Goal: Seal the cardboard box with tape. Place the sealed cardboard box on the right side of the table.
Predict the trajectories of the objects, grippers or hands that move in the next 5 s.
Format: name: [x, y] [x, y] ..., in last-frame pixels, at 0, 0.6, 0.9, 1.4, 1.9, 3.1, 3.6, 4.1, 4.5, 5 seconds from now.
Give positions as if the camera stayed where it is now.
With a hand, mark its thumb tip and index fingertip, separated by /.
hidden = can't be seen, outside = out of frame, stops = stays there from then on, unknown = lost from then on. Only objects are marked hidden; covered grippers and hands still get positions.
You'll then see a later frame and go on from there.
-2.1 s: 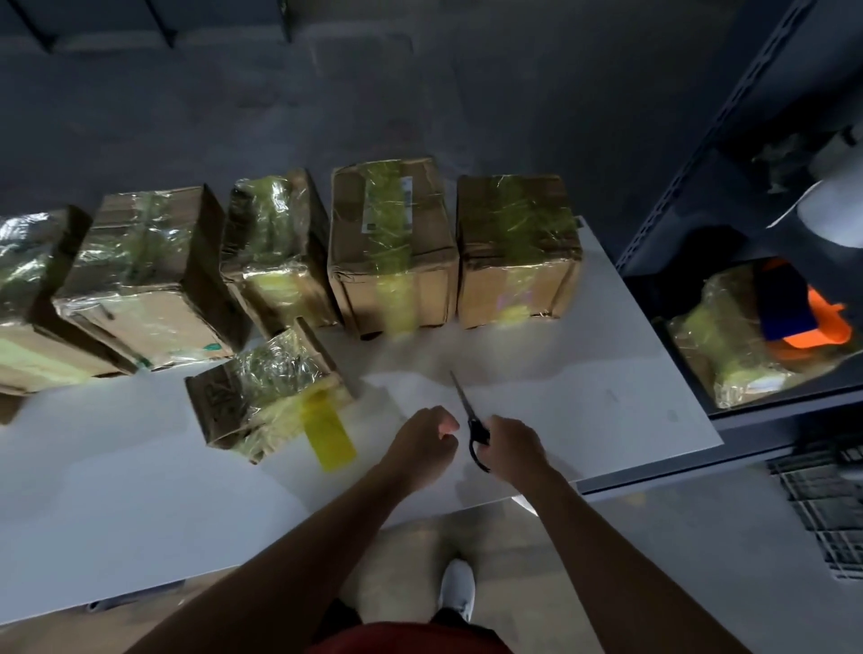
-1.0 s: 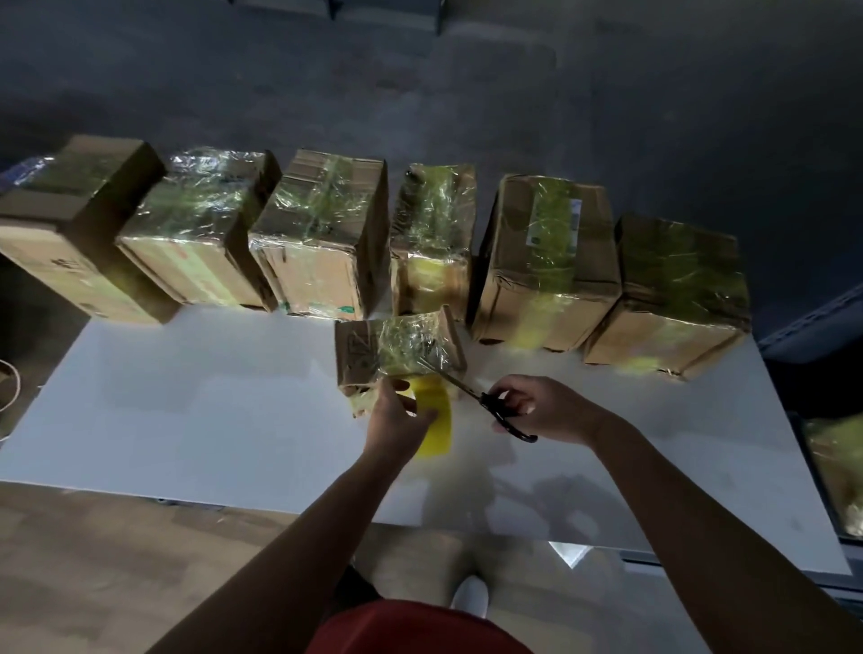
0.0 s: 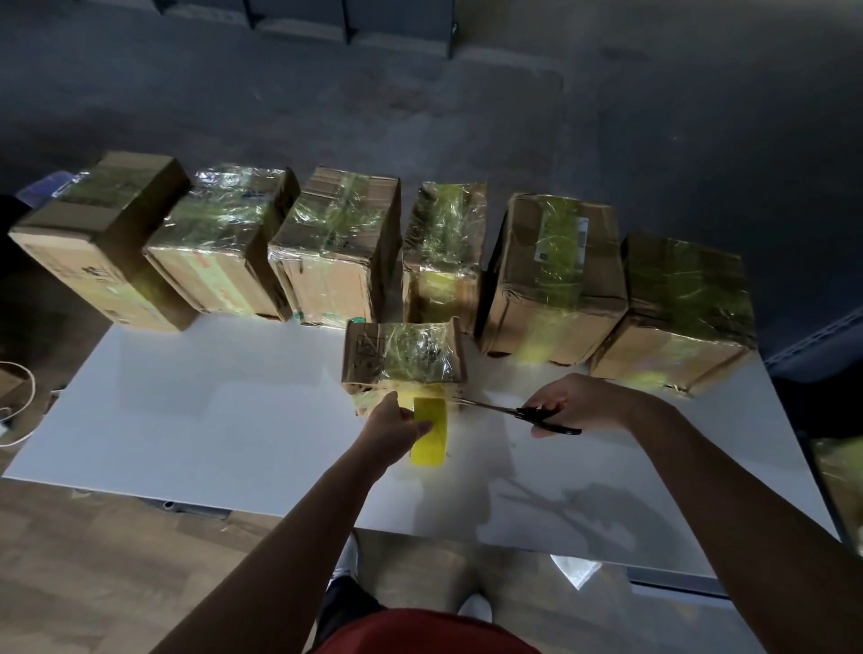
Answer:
black-handled scissors: [518, 413] [476, 397] [476, 398] [477, 399] [474, 399] [477, 412] [521, 447] [558, 448] [572, 439] [583, 446]
yellow tape roll: [429, 432] [427, 434] [426, 435] [425, 434] [423, 433] [411, 445] [458, 471] [493, 470] [528, 462] [537, 462]
small taped cardboard box: [403, 363] [403, 363] [403, 363] [403, 363] [403, 363] [420, 351] stops
left hand: [429, 425]/[412, 405] [425, 431]/[399, 404] [424, 432]/[413, 410] [425, 430]/[396, 396] [424, 428]/[397, 391] [417, 433]/[393, 379] [482, 448]/[463, 445] [491, 437]/[467, 438] [522, 437]/[480, 423] [468, 396]/[479, 396]
right hand: [529, 432]/[519, 417] [484, 412]/[486, 413] [486, 414]/[486, 413] [490, 412]/[483, 408] [483, 414]/[481, 408] [483, 433]/[477, 419] [527, 468]/[521, 452] [564, 473]/[581, 463] [583, 464]/[597, 444] [516, 383]/[513, 374]

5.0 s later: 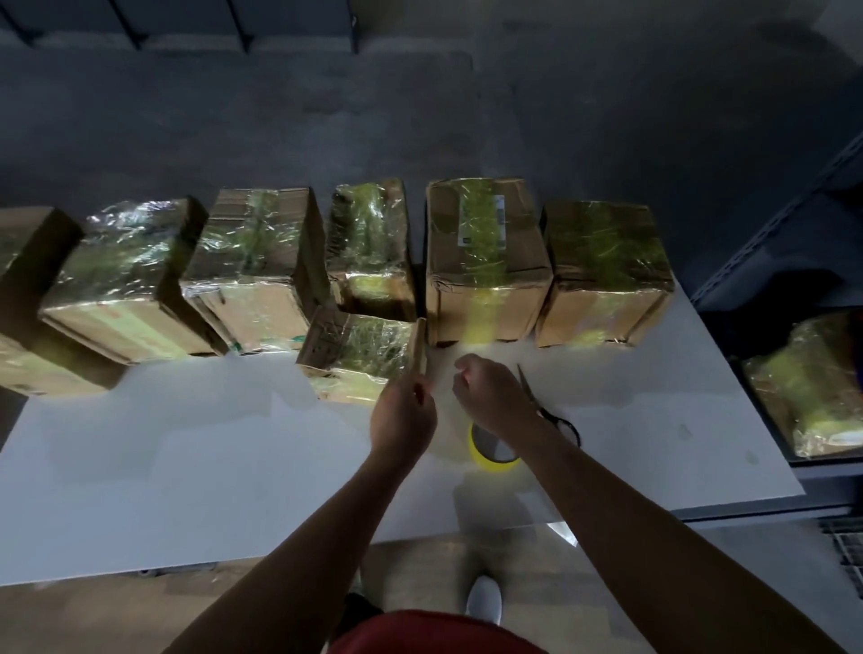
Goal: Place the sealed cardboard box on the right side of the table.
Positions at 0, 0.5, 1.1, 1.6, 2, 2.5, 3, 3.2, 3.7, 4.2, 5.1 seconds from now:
small taped cardboard box: [363, 356] [363, 352] [351, 411] [370, 425] [364, 419] [456, 408] [523, 396] [555, 318] [656, 200] [751, 194] [694, 279]
left hand: [417, 394]/[429, 391] [382, 390]/[386, 359] [375, 383]/[360, 358] [362, 389]/[351, 409] [367, 367]/[367, 390] [437, 354]/[442, 364] [513, 329]/[533, 337] [549, 249]/[550, 255] [664, 116]/[630, 118] [740, 212]/[720, 224] [664, 224]/[666, 232]
right hand: [461, 370]/[459, 362] [404, 371]/[417, 351] [389, 363]/[391, 347] [387, 371]/[394, 399] [382, 370]/[387, 402] [489, 332]/[455, 358] [570, 307]/[532, 331] [589, 246]/[557, 275] [693, 194]/[682, 216] [785, 202]/[778, 214] [693, 246]/[692, 253]

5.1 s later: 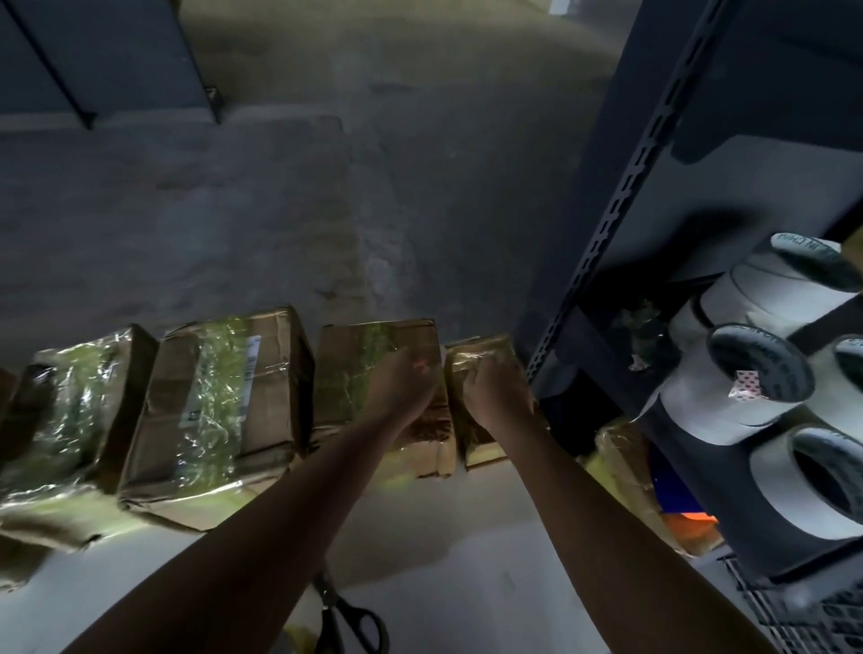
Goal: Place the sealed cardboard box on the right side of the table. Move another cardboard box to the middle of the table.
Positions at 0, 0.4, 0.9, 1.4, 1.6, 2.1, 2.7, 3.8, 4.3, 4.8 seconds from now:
small taped cardboard box: [488, 399] [483, 416] stops
worn cardboard box with label: [382, 398] [383, 407] [359, 340] [257, 369] [199, 419] outside outside outside outside outside
left hand: [423, 363]/[433, 366] [352, 377]/[353, 387] [319, 316]/[303, 321] [190, 367]/[151, 322] [108, 420]/[76, 366] outside outside outside outside outside
right hand: [475, 368]/[482, 370] [415, 377]/[429, 381] [407, 321]/[433, 320] [246, 348]/[377, 295] [180, 384]/[328, 325] outside/[91, 633] outside [72, 643]/[131, 639] [30, 637]/[120, 598] [45, 626]/[88, 609]

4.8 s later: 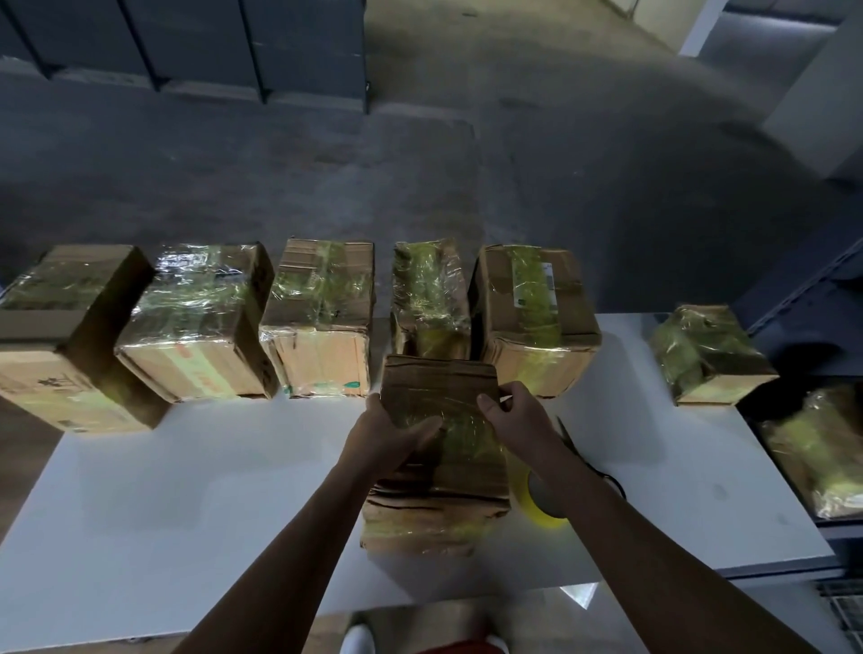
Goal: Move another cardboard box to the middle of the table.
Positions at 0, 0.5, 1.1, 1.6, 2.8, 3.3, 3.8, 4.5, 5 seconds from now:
left hand: [444, 423]/[406, 405] [438, 423]/[395, 401] [419, 412]/[379, 399] [391, 406]/[371, 390] [372, 420]/[378, 453] [419, 422]/[378, 407] [420, 404]/[415, 424] [405, 419]/[399, 416] [449, 412]/[386, 396]
right hand: [480, 393]/[490, 395] [501, 394]/[491, 391] [497, 432]/[497, 433] [503, 421]/[510, 451] [494, 404]/[495, 423] [490, 414]/[504, 420] [475, 400]/[496, 411] [487, 397]/[495, 408] [504, 405]/[498, 418]

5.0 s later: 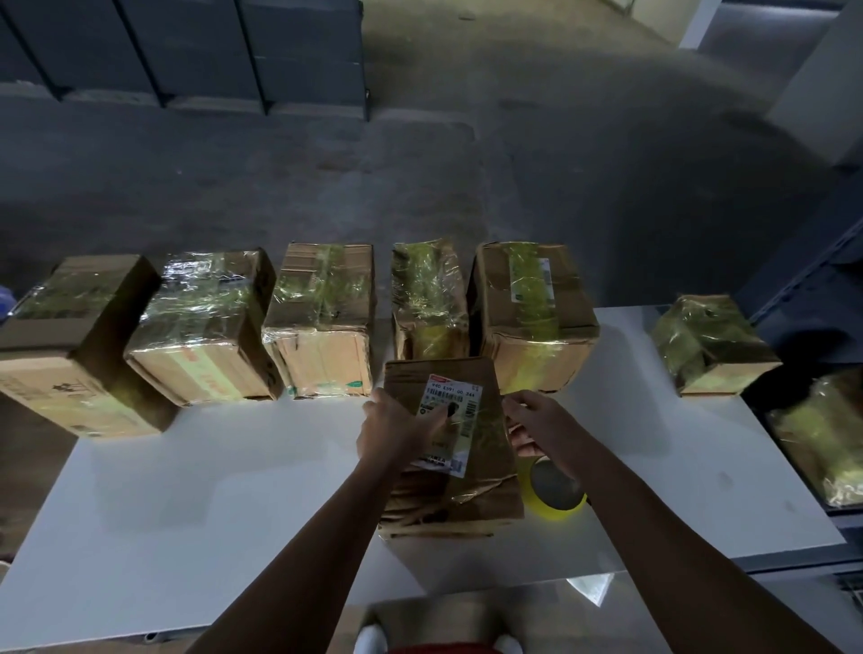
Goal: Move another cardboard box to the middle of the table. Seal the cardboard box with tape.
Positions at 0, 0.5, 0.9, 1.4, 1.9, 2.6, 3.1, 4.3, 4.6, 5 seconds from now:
yellow tape roll: [554, 487] [554, 487] [554, 487] [554, 404] [494, 378] [468, 369] [476, 404] [458, 394] [451, 398] [443, 399]
left hand: [447, 406]/[386, 393] [469, 413]/[466, 389] [513, 421]/[505, 407] [474, 379]/[477, 372] [446, 345]/[468, 381] [444, 361]/[439, 332] [443, 375]/[447, 367] [357, 394]/[364, 407] [366, 392]/[367, 419] [371, 404]/[373, 429]
right hand: [502, 398]/[496, 412] [562, 446]/[562, 458] [571, 470]/[577, 459] [571, 387]/[578, 380] [510, 356]/[505, 345] [484, 350]/[481, 336] [469, 371]/[467, 364] [426, 350]/[466, 378] [411, 351]/[447, 380] [409, 354]/[431, 378]

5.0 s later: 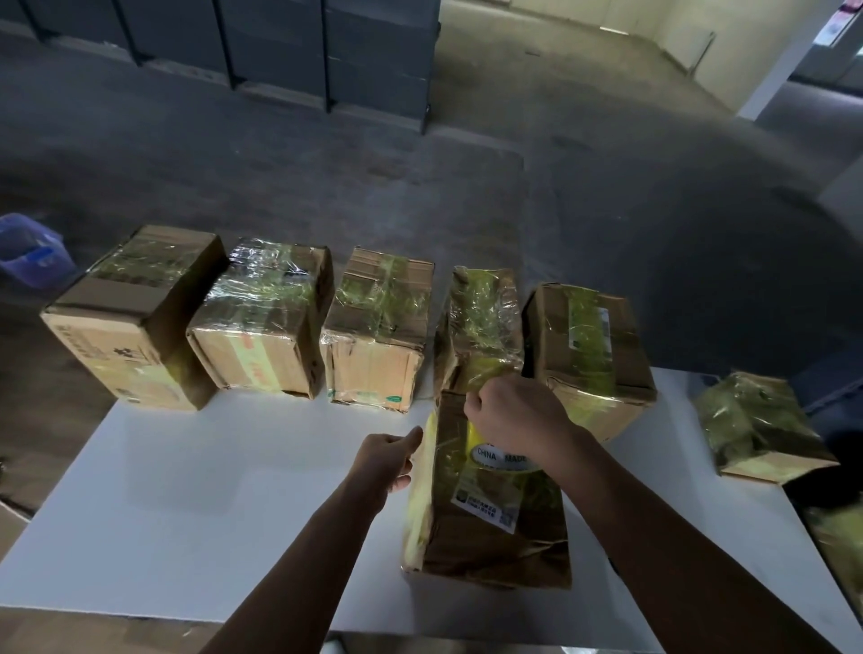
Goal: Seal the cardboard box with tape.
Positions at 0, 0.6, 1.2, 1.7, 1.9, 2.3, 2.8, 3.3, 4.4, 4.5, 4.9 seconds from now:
yellow tape roll: [502, 440] [506, 440] [510, 439] [556, 442] [555, 444] [566, 451] [587, 460] [609, 471] [581, 485] [575, 477] [551, 436]
worn cardboard box with label: [489, 492] [489, 492] [501, 494] [500, 489] [507, 493] [510, 492] [508, 491] [509, 491] [482, 482] [475, 481] [472, 483]
left hand: [419, 427]/[418, 454] [446, 431]/[440, 473] [456, 414]/[438, 428] [450, 412]/[429, 421] [476, 427]/[468, 406] [526, 489]/[490, 408] [544, 501]/[508, 439] [550, 503]/[511, 424] [536, 505]/[526, 440] [525, 498]/[518, 433] [535, 464]/[510, 414]
right hand: [476, 388]/[497, 417] [477, 386]/[505, 420] [480, 387]/[486, 396] [534, 402]/[573, 427] [524, 399]/[565, 422] [553, 411]/[577, 439] [569, 414]/[597, 441] [586, 437]/[625, 462] [557, 446]/[581, 470] [555, 435]/[579, 464] [532, 402]/[540, 416]

